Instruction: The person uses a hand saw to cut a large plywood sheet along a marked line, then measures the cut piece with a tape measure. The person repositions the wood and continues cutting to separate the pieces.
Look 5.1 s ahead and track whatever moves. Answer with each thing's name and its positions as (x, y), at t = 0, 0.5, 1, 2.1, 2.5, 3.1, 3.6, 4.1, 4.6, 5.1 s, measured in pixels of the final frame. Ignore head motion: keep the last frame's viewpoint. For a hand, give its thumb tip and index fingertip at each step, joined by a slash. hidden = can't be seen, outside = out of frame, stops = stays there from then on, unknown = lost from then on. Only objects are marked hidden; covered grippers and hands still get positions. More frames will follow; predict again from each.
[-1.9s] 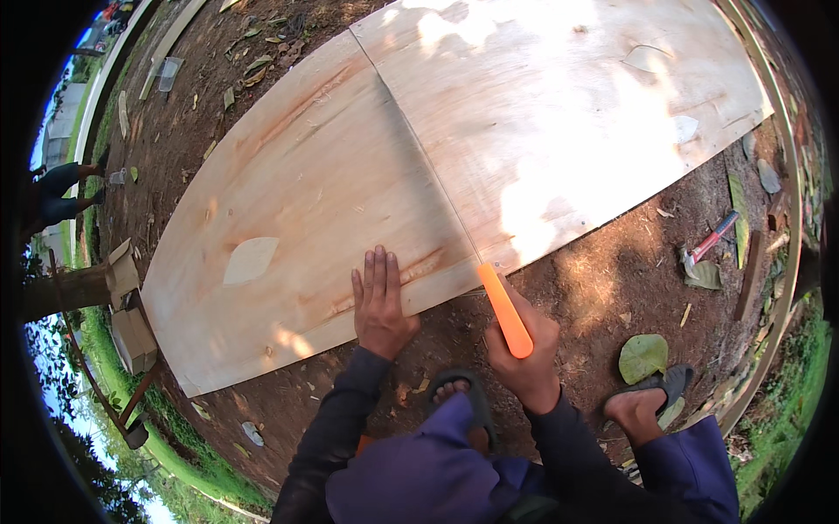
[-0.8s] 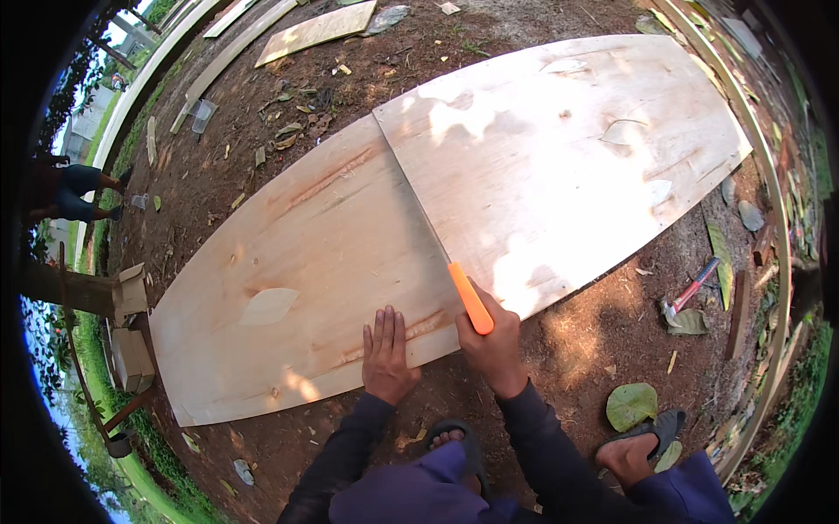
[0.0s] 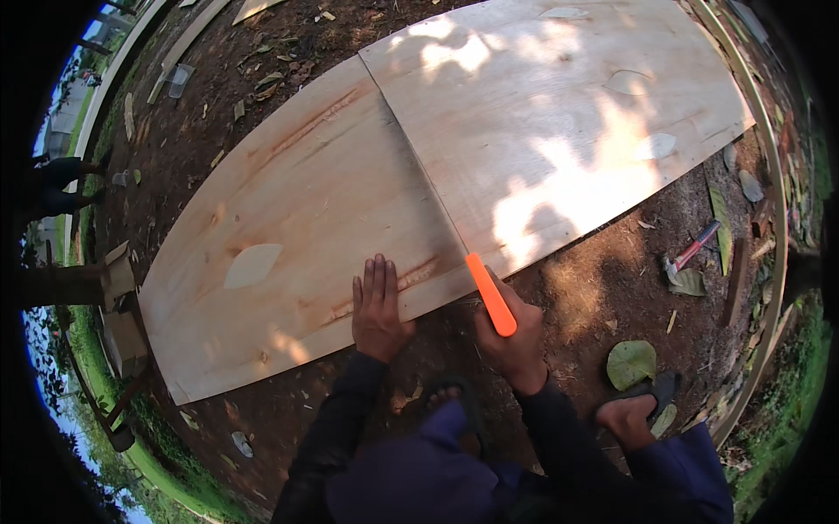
hand saw with orange handle: (452, 227) (460, 239) (460, 236) (440, 141) (476, 263) (457, 170) (454, 185) (492, 226) (471, 190) (482, 224)
left hand: (402, 310)/(386, 259) (401, 310)/(387, 260) (400, 312)/(386, 261) (413, 314)/(405, 249) (425, 304)/(406, 246) (439, 293)/(422, 235) (428, 298)/(421, 245) (448, 277)/(453, 244) (427, 287)/(430, 241) (425, 280)/(427, 239)
right hand: (478, 309)/(484, 263) (483, 313)/(490, 269) (481, 324)/(491, 279) (458, 193)/(459, 174) (502, 369)/(514, 314) (479, 247)/(480, 210) (479, 265)/(484, 227) (516, 312)/(525, 263) (487, 268)/(496, 229) (505, 304)/(510, 262)

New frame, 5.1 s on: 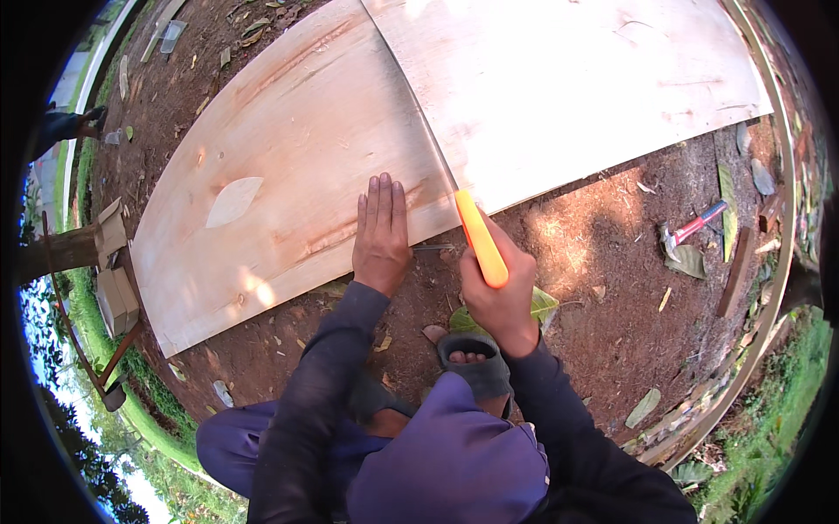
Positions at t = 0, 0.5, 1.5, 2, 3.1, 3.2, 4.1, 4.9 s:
hand saw with orange handle: (444, 161) (454, 190) (466, 204) (458, 185) (438, 146) (466, 213) (470, 214) (448, 167)
right hand: (468, 250)/(475, 204) (486, 288)/(490, 239) (490, 317)/(503, 262) (479, 285)/(490, 232) (460, 235)/(466, 190) (493, 316)/(503, 264) (508, 324)/(507, 270) (467, 261)/(478, 209)

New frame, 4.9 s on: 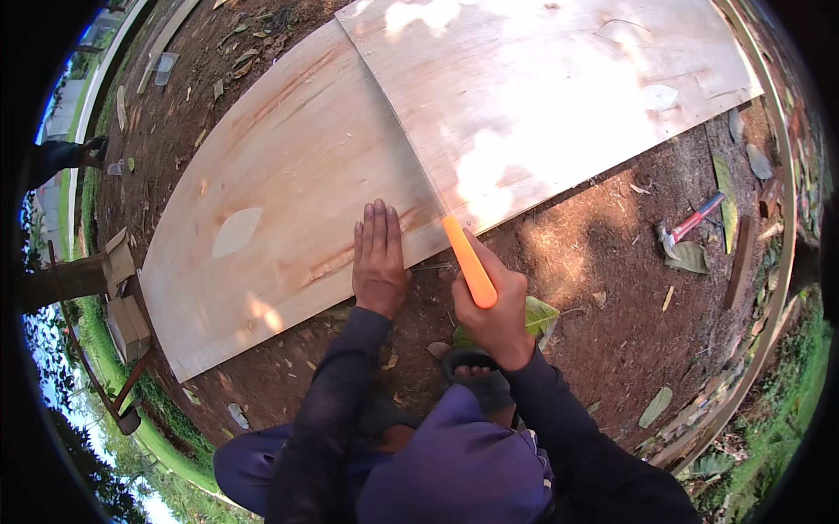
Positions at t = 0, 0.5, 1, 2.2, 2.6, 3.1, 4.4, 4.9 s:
hand saw with orange handle: (433, 190) (459, 226) (466, 249) (428, 207) (408, 201) (429, 244) (435, 231) (447, 211)
right hand: (459, 279)/(466, 228) (471, 329)/(485, 278) (489, 355)/(499, 304) (479, 294)/(483, 245) (473, 272)/(473, 231) (492, 323)/(491, 281) (484, 311)/(486, 265) (494, 272)/(509, 223)

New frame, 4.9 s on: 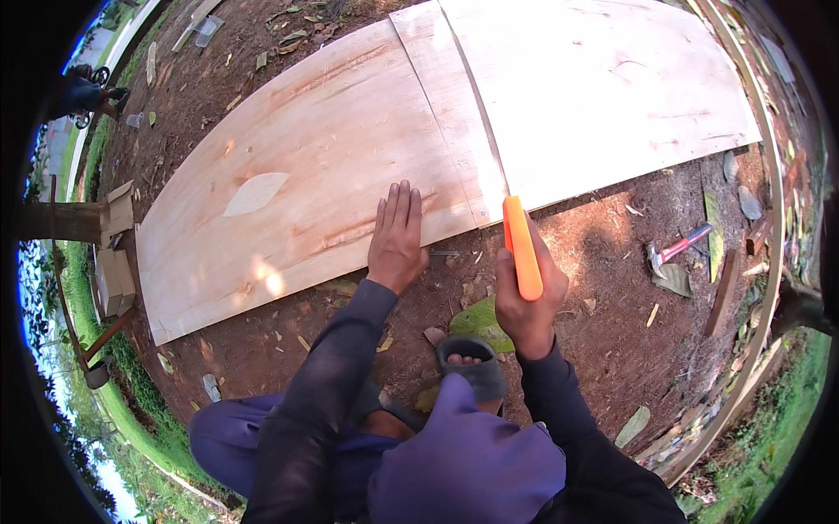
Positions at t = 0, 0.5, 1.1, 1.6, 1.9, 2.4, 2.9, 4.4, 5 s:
hand saw with orange handle: (499, 162) (604, 270) (591, 308) (578, 321) stops
large plywood sheet: (435, 115) (435, 123) (384, 68) (331, 20) (339, 5) (270, 56) (273, 47) (292, 37) (240, 66)
long wooden beam: hidden hidden (362, 117) (362, 117) (347, 117) (310, 195) (387, 305) hidden hidden
left hand: (418, 234)/(418, 192) (395, 234)/(419, 230) (283, 134)/(322, 107) (231, 35)/(270, 15) (212, 7)/outside (270, 4)/outside (295, 5)/outside (306, 4)/outside outside
right hand: (506, 253)/(525, 211) (542, 353)/(578, 322) (536, 382)/(557, 354) (501, 208)/(523, 173) (446, 87)/(447, 37) (493, 134)/(488, 89) (601, 320)/(628, 283) unknown

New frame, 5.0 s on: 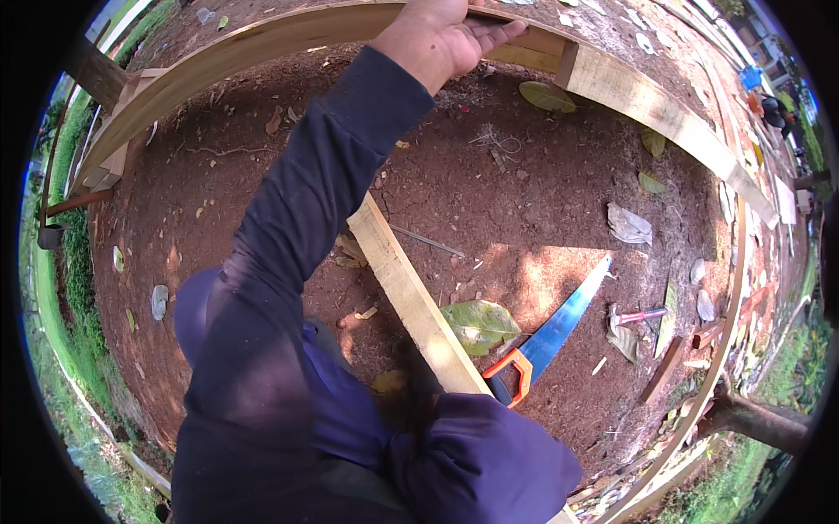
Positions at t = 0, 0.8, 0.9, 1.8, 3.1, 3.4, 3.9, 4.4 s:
hand saw with orange handle: (551, 335) (551, 335) (551, 335) (551, 335) (428, 235) (430, 273) stops
large plywood sheet: (380, 18) (339, 16) (332, 16) (492, 93) (492, 99) (501, 88) (506, 100) (495, 98)
long wooden beam: hidden hidden hidden (600, 323) (592, 280) (592, 244) (575, 242) (566, 239)
left hand: outside outside outside (435, 126)/(443, 129) (486, 307)/(474, 279) (502, 161)/(492, 164) (524, 183)/(515, 182) (515, 179)/(507, 179)

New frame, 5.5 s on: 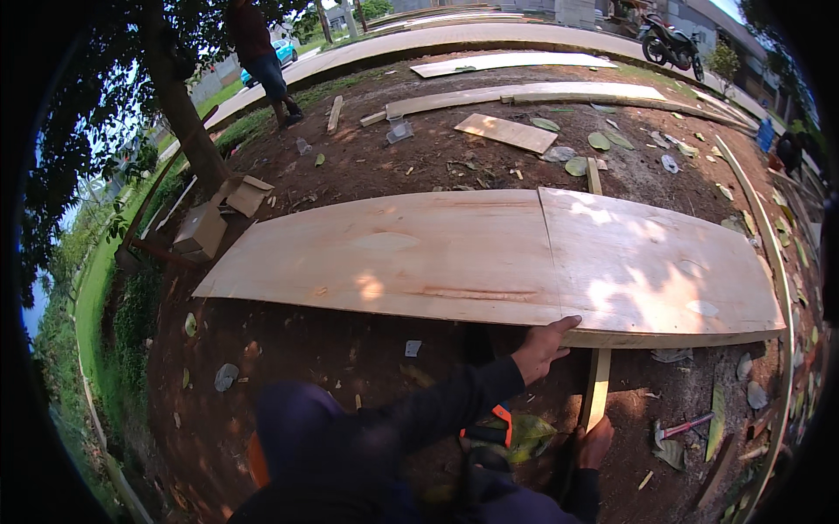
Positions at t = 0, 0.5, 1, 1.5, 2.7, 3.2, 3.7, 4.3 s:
hand saw with orange handle: (485, 409) (485, 409) (485, 409) (491, 383) (559, 442) (589, 411) (584, 386) (581, 379)
large plywood sheet: (544, 255) (546, 262) (541, 266) (550, 267) (556, 282) stops
long wooden beam: (600, 359) (597, 370) (598, 380) stops
left hand: (578, 316)/(574, 320) (573, 334)/(567, 338) (566, 351)/(560, 366) (536, 331)/(536, 333) (457, 258)/(459, 262) (506, 287)/(502, 279) (525, 370)/(540, 319) (508, 361)/(533, 319)
right hand: (580, 429)/(598, 418) (581, 427)/(599, 415) (529, 450)/(548, 431) (485, 451)/(491, 437) outside/(576, 511) (572, 514)/(585, 492) (563, 467)/(585, 441) (561, 466)/(581, 436)

